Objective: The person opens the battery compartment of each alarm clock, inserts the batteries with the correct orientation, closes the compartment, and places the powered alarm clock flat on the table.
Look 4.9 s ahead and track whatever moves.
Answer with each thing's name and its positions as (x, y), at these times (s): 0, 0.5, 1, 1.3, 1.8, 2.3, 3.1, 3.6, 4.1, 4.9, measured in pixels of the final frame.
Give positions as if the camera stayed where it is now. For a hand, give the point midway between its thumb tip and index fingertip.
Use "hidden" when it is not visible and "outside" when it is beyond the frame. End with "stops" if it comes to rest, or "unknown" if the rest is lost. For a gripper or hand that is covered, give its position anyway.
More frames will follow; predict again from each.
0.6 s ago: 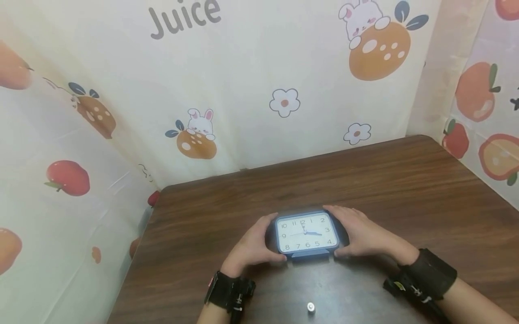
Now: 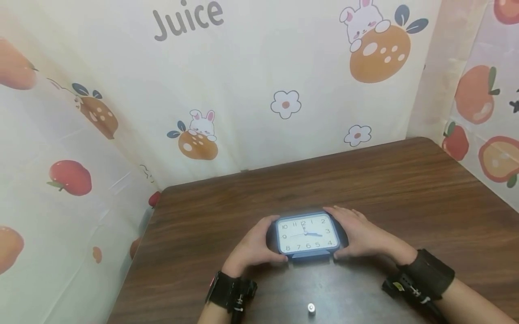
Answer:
right hand: (329, 233) (329, 234) (328, 234) (330, 234) (331, 233) (331, 230) (326, 223) (321, 219) (314, 217) (302, 217)

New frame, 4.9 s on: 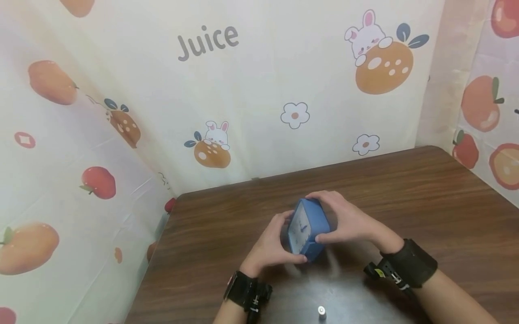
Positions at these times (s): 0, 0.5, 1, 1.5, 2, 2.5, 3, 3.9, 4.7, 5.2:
left hand: (302, 235) (299, 230) (300, 232) (301, 233) (298, 228) (296, 221) stops
right hand: (311, 219) (309, 217) (308, 220) (304, 221) (308, 220) (312, 226) (313, 232) (312, 236) (314, 234) (317, 233)

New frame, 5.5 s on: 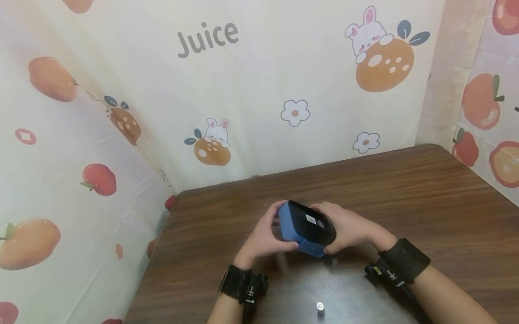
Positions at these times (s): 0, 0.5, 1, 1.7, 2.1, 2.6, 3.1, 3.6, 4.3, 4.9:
blue alarm clock: (306, 228) (307, 229) (308, 230) (307, 233) (308, 235) stops
left hand: (293, 222) (293, 225) (295, 228) (294, 234) (294, 236) (294, 239) (294, 241) unknown

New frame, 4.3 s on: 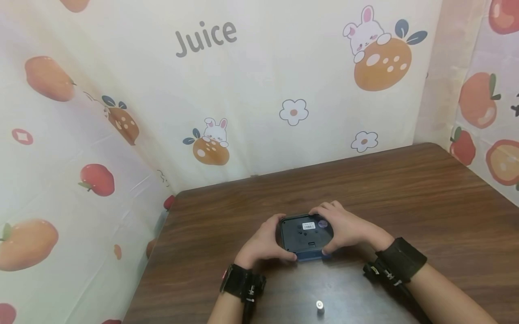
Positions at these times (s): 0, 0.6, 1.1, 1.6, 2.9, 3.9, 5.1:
right hand: (317, 235) (310, 233) (307, 234) stops

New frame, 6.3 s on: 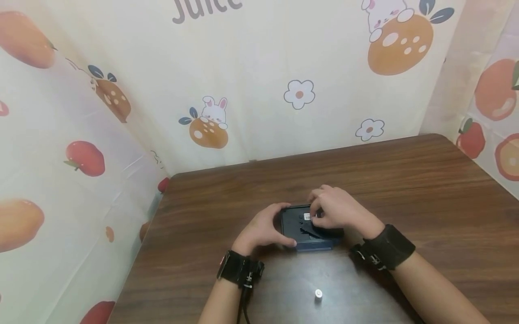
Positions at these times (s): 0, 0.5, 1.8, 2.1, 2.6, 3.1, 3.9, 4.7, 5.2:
black battery cover: (311, 229) (312, 230) (312, 230) (313, 227) (316, 217) (328, 208) (338, 200) (349, 196) (357, 195)
right hand: (314, 221) (318, 229) (318, 231) (317, 226) (320, 216) (335, 207) (346, 200) (357, 196) (366, 195)

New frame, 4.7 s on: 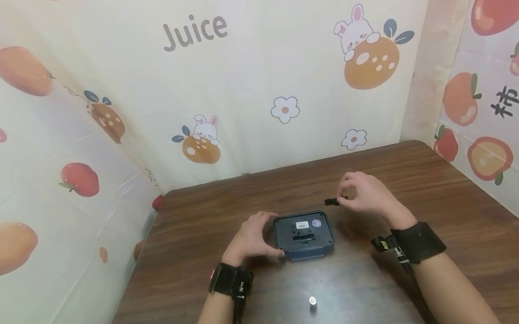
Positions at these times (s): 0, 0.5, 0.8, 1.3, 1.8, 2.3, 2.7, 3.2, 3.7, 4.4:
black battery cover: (334, 202) (343, 200) (346, 201) (350, 202) (351, 204) (354, 203) stops
right hand: (342, 201) (351, 200) (354, 200) (359, 202) (360, 204) stops

